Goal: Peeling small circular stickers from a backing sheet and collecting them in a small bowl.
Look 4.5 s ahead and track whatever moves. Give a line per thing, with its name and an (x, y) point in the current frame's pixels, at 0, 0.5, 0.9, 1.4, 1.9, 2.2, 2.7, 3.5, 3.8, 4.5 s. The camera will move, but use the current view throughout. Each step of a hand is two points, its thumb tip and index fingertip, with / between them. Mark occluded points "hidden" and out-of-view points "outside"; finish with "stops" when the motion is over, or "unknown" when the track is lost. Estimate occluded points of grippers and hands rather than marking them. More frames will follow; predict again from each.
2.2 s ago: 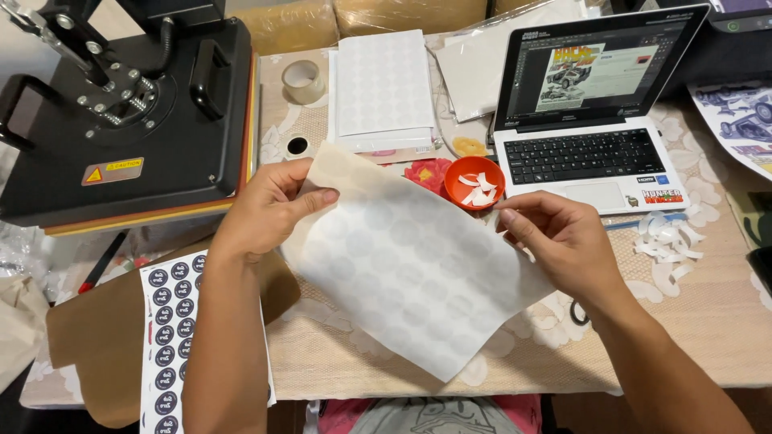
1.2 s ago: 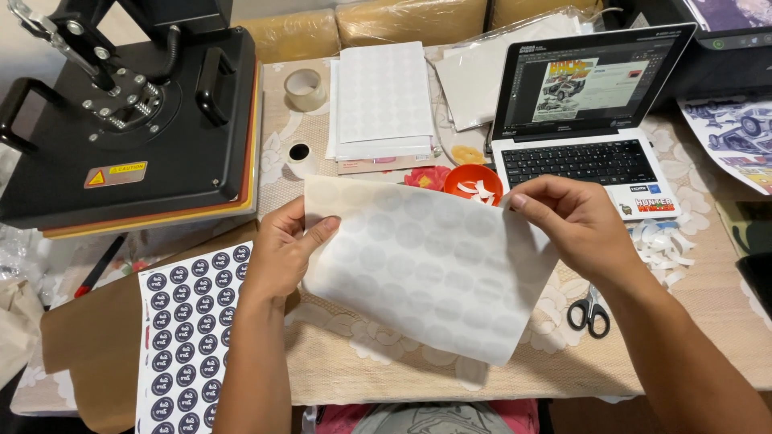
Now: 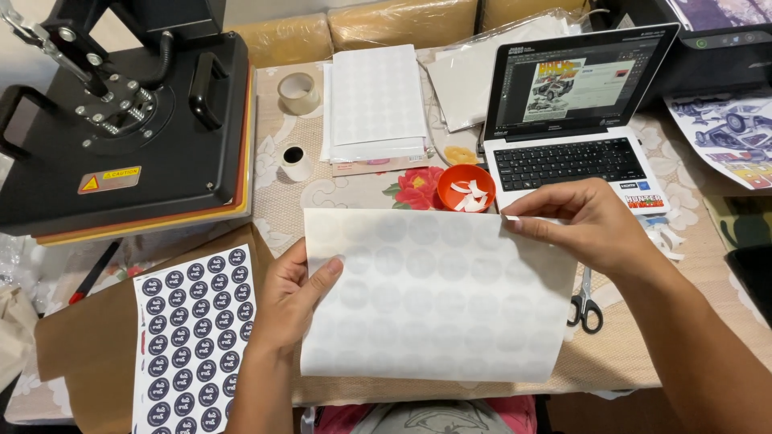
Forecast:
white sticker sheet with faint circles: (437, 295) (444, 304) (447, 306) (442, 301) (438, 288) (429, 263) (409, 258) (415, 260) (436, 252) (407, 229)
left hand: (338, 263)/(345, 236) (343, 264)/(350, 239) (348, 265)/(354, 240) (347, 276)/(355, 253) (349, 283)/(356, 263) (334, 279)/(346, 266) (402, 387)/(407, 368) (414, 393)/(425, 381) (394, 339)/(405, 329) (298, 278)/(298, 267)
right hand: (513, 227)/(507, 215) (522, 230)/(511, 217) (528, 228)/(512, 221) (521, 244)/(507, 216) (511, 246)/(496, 209) (525, 229)/(507, 202) (540, 217)/(555, 217) (528, 214)/(522, 218) (539, 205)/(530, 209) (518, 264)/(507, 265)

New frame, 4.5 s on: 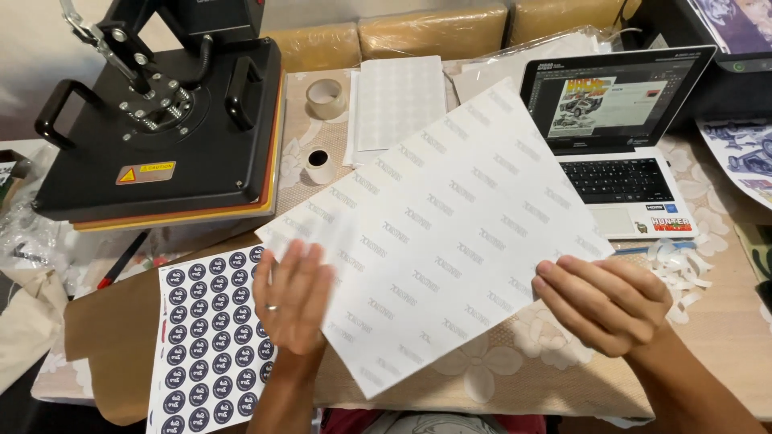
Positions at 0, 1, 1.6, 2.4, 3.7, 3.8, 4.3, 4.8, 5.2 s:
white sticker sheet with faint circles: (434, 239) (381, 239) (396, 237) (389, 246) (392, 281) (376, 280) (378, 255) (424, 279) (438, 298)
left hand: (325, 280)/(326, 269) (324, 336)/(332, 264) (312, 324)/(394, 267) (330, 258)/(335, 241) (340, 305)/(334, 283) (325, 295)/(324, 284) (336, 293)/(323, 269) (279, 308)/(323, 278) (369, 294)/(367, 280)
right hand: (544, 280)/(533, 281) (422, 356)/(406, 342) (416, 350)/(407, 336) (498, 292)/(507, 247) (421, 213)/(406, 198) (432, 209)/(417, 194) (482, 247)/(484, 227) (503, 225)/(502, 208) (501, 243)/(503, 226)

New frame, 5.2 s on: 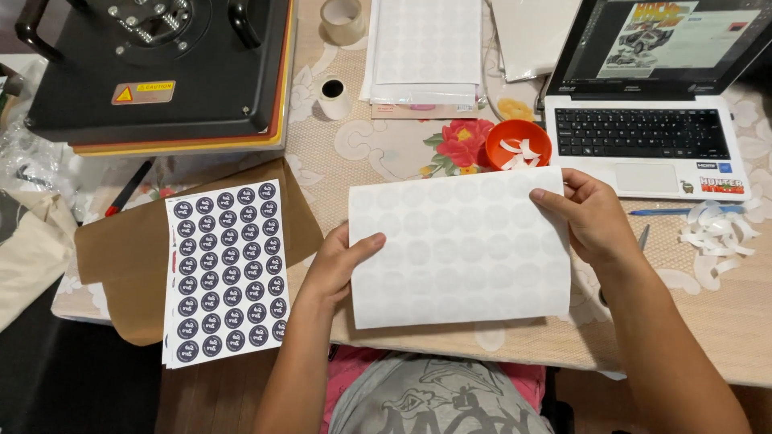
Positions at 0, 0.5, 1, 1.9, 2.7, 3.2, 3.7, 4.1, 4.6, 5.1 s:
white sticker sheet with faint circles: (460, 247) (458, 234) (455, 261) stops
small white adhesive strip: hidden hidden hidden hidden (523, 142) (471, 208) (470, 225) (479, 231) (486, 238) (485, 241)
left hand: (385, 238)/(384, 224) (392, 215)/(386, 203) (391, 232)/(390, 220) (399, 236)/(375, 205) (389, 235)/(357, 200) (474, 216)/(472, 204) (467, 231)/(468, 217) (473, 242)/(476, 227) (481, 250)/(480, 233) (479, 251)/(479, 238)
right hand: (533, 194)/(536, 176) (532, 211)/(546, 183) (531, 232)/(556, 203) (542, 156)/(524, 140) (535, 144)/(532, 125) (477, 215)/(482, 199) (483, 229)/(491, 215) (486, 236)/(502, 234) (494, 244)/(509, 244) (496, 252)/(514, 234)

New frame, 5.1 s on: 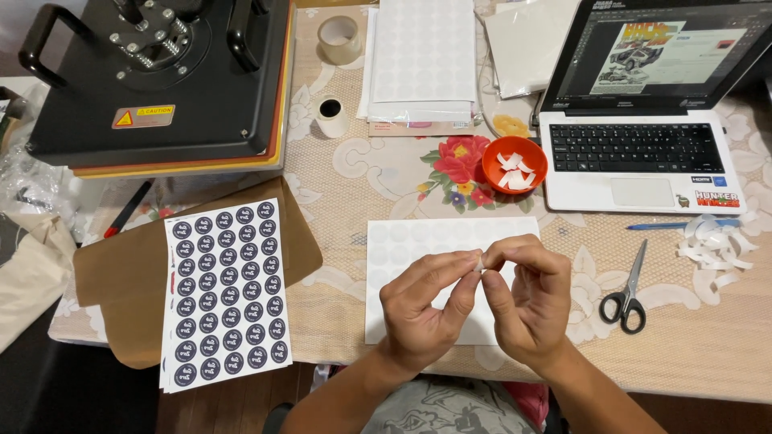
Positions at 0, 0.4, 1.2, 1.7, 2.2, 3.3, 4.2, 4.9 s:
small white adhesive strip: (481, 264) (487, 267) (428, 250) (457, 247) (492, 283) (497, 281) (545, 283) (519, 279)
left hand: (476, 274)/(475, 262) (479, 280)/(483, 268) (408, 241)/(420, 243) (437, 244)/(443, 236) (476, 269)/(485, 269) (479, 283)/(487, 280) (378, 236)/(357, 226) (397, 236)/(398, 228)
right hand: (493, 274)/(510, 257) (495, 276)/(521, 270) (709, 235)/(704, 229) (658, 241)/(656, 221) (505, 295)/(503, 294) (508, 287)/(526, 274) (549, 290)/(539, 270) (521, 287)/(514, 271)

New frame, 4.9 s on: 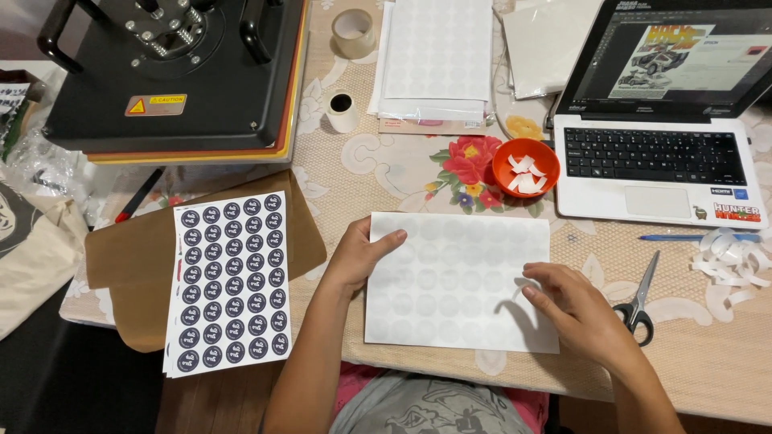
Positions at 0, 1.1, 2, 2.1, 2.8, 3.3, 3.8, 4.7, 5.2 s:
small white adhesive strip: (526, 283) (431, 212) (423, 216) (423, 219) (425, 219) (423, 227) (418, 227) hidden hidden
right hand: (528, 291)/(522, 274) (436, 212)/(432, 206) (429, 220)/(423, 221) (428, 221)/(422, 222) (431, 231)/(426, 217) (431, 212)/(426, 218) (423, 224)/(409, 205) (431, 229)/(418, 214) (470, 232)/(461, 202)

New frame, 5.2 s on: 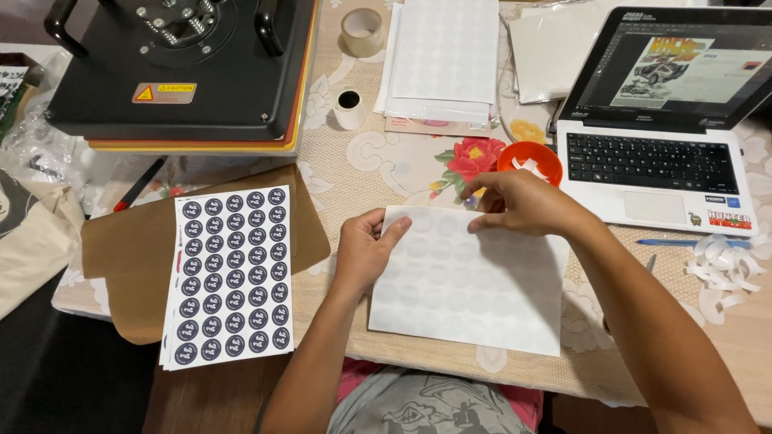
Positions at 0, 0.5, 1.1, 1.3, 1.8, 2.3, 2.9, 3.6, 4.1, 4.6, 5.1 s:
white sticker sheet with faint circles: (470, 277) (452, 271) (445, 272) stops
small white adhesive strip: hidden hidden hidden hidden hidden (528, 169) (538, 171) (498, 242) (500, 256) (495, 262) (490, 267)
left hand: (396, 224)/(396, 221) (375, 206)/(376, 211) (377, 226)/(373, 213) (376, 229)/(374, 217) (375, 229)/(369, 211) (378, 229)/(364, 205) (390, 225)/(367, 197) (485, 253)/(492, 255) (485, 271)/(504, 271) (481, 271)/(496, 279) (483, 274)/(489, 278)
right hand: (476, 230)/(467, 201) (525, 228)/(522, 219) (522, 239)/(525, 212) (545, 195)/(547, 178) (528, 183)/(528, 173) (538, 159)/(541, 156) (544, 155)/(543, 150) (503, 245)/(511, 221) (501, 269)/(501, 254) (499, 276)/(495, 260) (488, 285)/(486, 264)

